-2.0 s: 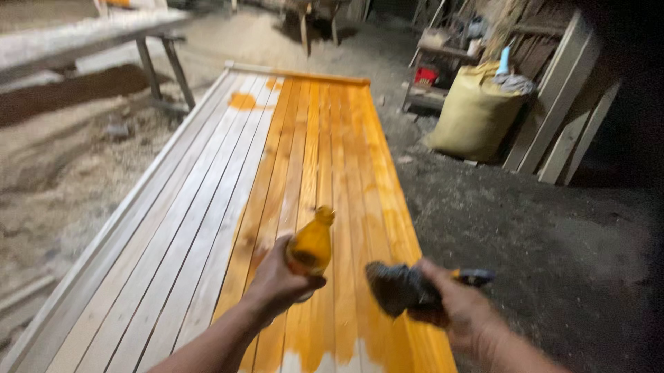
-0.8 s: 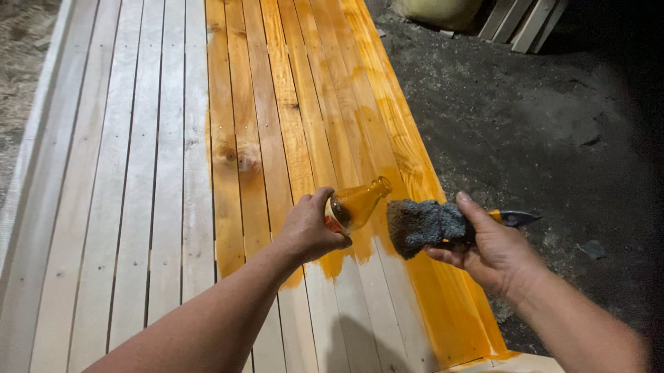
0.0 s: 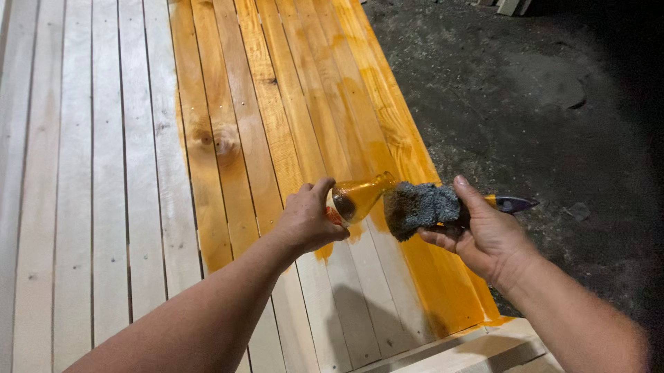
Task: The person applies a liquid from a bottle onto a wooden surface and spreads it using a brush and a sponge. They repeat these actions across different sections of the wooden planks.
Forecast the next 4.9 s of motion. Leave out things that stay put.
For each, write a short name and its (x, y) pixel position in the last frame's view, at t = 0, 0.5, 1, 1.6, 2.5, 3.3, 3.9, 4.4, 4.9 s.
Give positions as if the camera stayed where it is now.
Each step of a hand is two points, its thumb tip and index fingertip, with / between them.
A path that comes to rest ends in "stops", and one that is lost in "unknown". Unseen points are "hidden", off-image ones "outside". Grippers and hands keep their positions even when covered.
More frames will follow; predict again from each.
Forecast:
glass bottle of orange stain: (351, 201) (349, 204) (358, 209) (372, 224) (393, 249) (409, 238) (418, 246) (438, 239) (463, 202)
paintbrush wrapped in gray spongy cloth: (446, 207) (435, 216) (443, 219) (445, 239) (471, 244) (510, 316) (527, 310) (563, 314) (523, 271)
left hand: (344, 239)/(331, 182) (335, 216)/(340, 184) (342, 224)/(350, 193) (355, 226)/(362, 203) (389, 278)/(379, 232) (415, 268)/(396, 225) (423, 278)/(407, 236) (437, 269)/(421, 222) (468, 235)/(451, 190)
right hand: (460, 178)/(444, 192) (444, 194)/(436, 207) (449, 196)/(444, 209) (449, 215)/(445, 227) (463, 233)/(462, 236) (504, 336)/(498, 336) (526, 320)/(515, 312) (559, 335)/(560, 310) (508, 276)/(506, 259)

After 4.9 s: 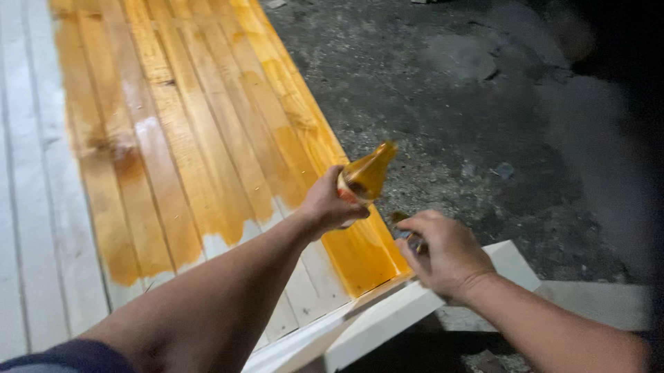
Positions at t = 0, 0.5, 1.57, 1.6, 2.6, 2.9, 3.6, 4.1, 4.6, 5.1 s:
glass bottle of orange stain: (360, 180) (346, 177) (369, 180) (370, 179) (387, 177) (380, 179) (379, 185) (401, 200) (363, 197) (369, 206)
paintbrush wrapped in gray spongy cloth: (412, 238) (429, 225) (441, 212) (444, 210) (480, 183) (483, 184) (518, 253) (471, 256) (473, 250) (460, 246)
left hand: (367, 212)/(350, 170) (349, 207)/(333, 166) (356, 192)/(363, 154) (350, 193)/(362, 156) (389, 214)/(374, 167) (380, 213)/(365, 168) (382, 220)/(367, 175) (396, 237)/(389, 184) (362, 231)/(349, 185) (366, 241)/(354, 191)
right hand: (397, 246)/(398, 230) (410, 234)/(412, 213) (447, 190)/(469, 226) (451, 189)/(471, 226) (464, 188)/(471, 175) (464, 193)/(470, 177) (505, 259)/(514, 236) (466, 278)/(461, 251) (475, 270)/(469, 257) (459, 256)/(458, 252)

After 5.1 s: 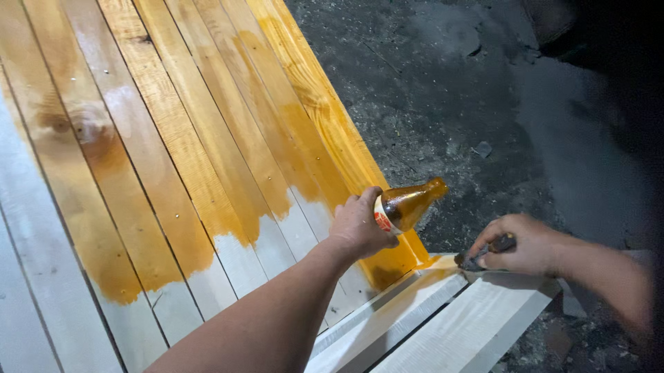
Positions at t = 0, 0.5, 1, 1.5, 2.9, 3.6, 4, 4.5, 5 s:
glass bottle of orange stain: (397, 209) (385, 206) (385, 212) (391, 213) (401, 194) (394, 219) (379, 214) (366, 215) (364, 216)
paintbrush wrapped in gray spongy cloth: (485, 254) (493, 250) (512, 240) (513, 247) (499, 219) (505, 203) (509, 234) (512, 246) (488, 252)
left hand: (396, 248)/(379, 192) (386, 244)/(368, 188) (383, 250)/(368, 197) (388, 252)/(375, 197) (401, 213)/(390, 171) (384, 255)/(378, 206) (383, 248)/(362, 201) (370, 250)/(349, 202) (368, 249)/(350, 203)
right hand: (484, 265)/(479, 259) (493, 263)/(491, 254) (519, 250)/(515, 244) (514, 257)/(511, 252) (514, 202)/(511, 222) (530, 162)/(502, 195) (498, 237)/(494, 229) (511, 249)/(500, 242) (487, 256)/(479, 253)

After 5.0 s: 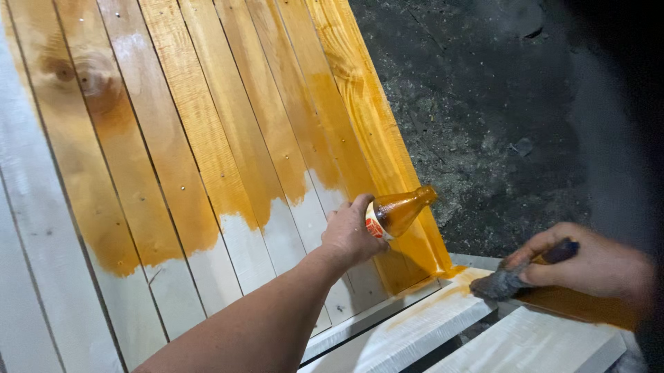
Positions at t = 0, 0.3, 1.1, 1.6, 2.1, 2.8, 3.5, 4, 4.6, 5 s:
glass bottle of orange stain: (388, 216) (403, 224) (386, 229) (395, 230) (400, 226) (397, 226) (404, 232) (387, 224) (385, 229) (401, 197)
paintbrush wrapped in gray spongy cloth: (520, 274) (472, 269) (508, 268) (542, 271) (557, 284) (535, 260) (510, 268) (473, 292) (521, 256) (500, 261)
left hand: (388, 252)/(374, 199) (401, 262)/(386, 205) (380, 263)/(369, 210) (389, 264)/(379, 211) (395, 260)/(384, 205) (386, 267)/(381, 202) (394, 274)/(389, 206) (376, 265)/(371, 200) (361, 268)/(368, 205) (392, 218)/(397, 171)
right hand: (518, 279)/(508, 272) (472, 272)/(469, 267) (508, 273)/(503, 262) (518, 272)/(514, 263) (530, 272)/(528, 263) (538, 265)/(541, 258) (496, 277)/(500, 273) (461, 294)/(468, 285) (555, 246)/(531, 249) (532, 254)/(506, 253)

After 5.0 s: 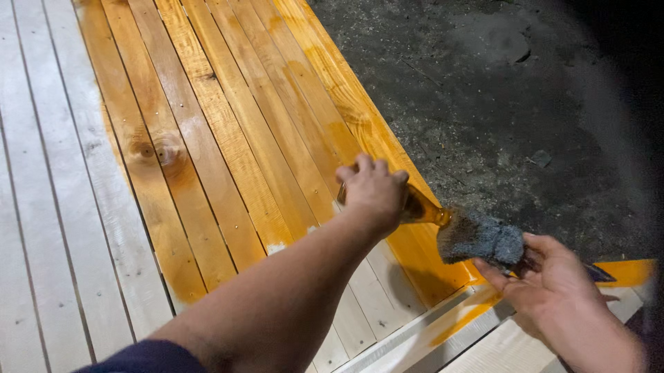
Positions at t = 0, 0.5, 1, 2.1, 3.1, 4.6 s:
glass bottle of orange stain: (407, 204) (399, 211) (382, 222) stops
paintbrush wrapped in gray spongy cloth: (506, 248) (514, 237) (476, 252) (398, 321) (472, 277) (466, 282)
left hand: (401, 222)/(400, 183) (383, 225)/(388, 194) (383, 254)/(365, 207) (388, 257)/(365, 208) (389, 255)/(366, 208) (385, 259)/(364, 212)
right hand: (532, 236)/(512, 240) (543, 228)/(519, 247) (472, 250)/(473, 250) (399, 316)/(406, 299) (452, 258)/(467, 267) (468, 299)/(463, 299)

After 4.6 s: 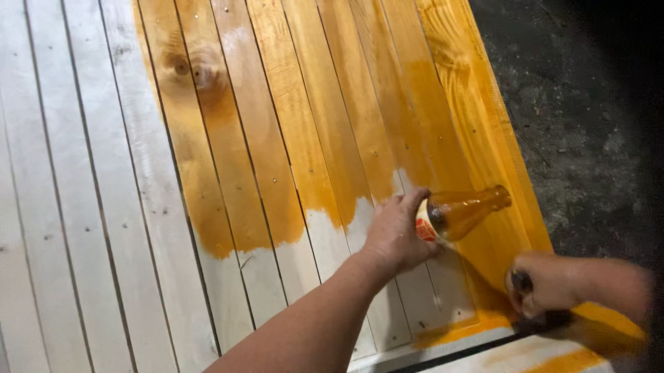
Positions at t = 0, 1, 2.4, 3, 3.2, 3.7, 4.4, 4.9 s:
glass bottle of orange stain: (444, 216) (442, 211) (444, 208) (442, 206) (444, 205) (453, 210) (473, 239) (499, 230)
paintbrush wrapped in gray spongy cloth: (527, 295) (414, 313) (525, 301) (541, 284) (541, 268) (596, 315) (650, 294) (612, 311)
left hand: (443, 257)/(427, 192) (441, 249)/(421, 187) (444, 246)/(426, 183) (441, 248)/(423, 183) (445, 248)/(427, 183) (446, 252)/(432, 182) (441, 277)/(452, 208) (485, 241)/(491, 198)
right hand: (524, 314)/(517, 311) (399, 315)/(410, 307) (516, 307)/(520, 297) (528, 283)/(531, 276) (531, 272)/(530, 264) (587, 333)/(588, 321) outside/(660, 281) outside/(641, 304)

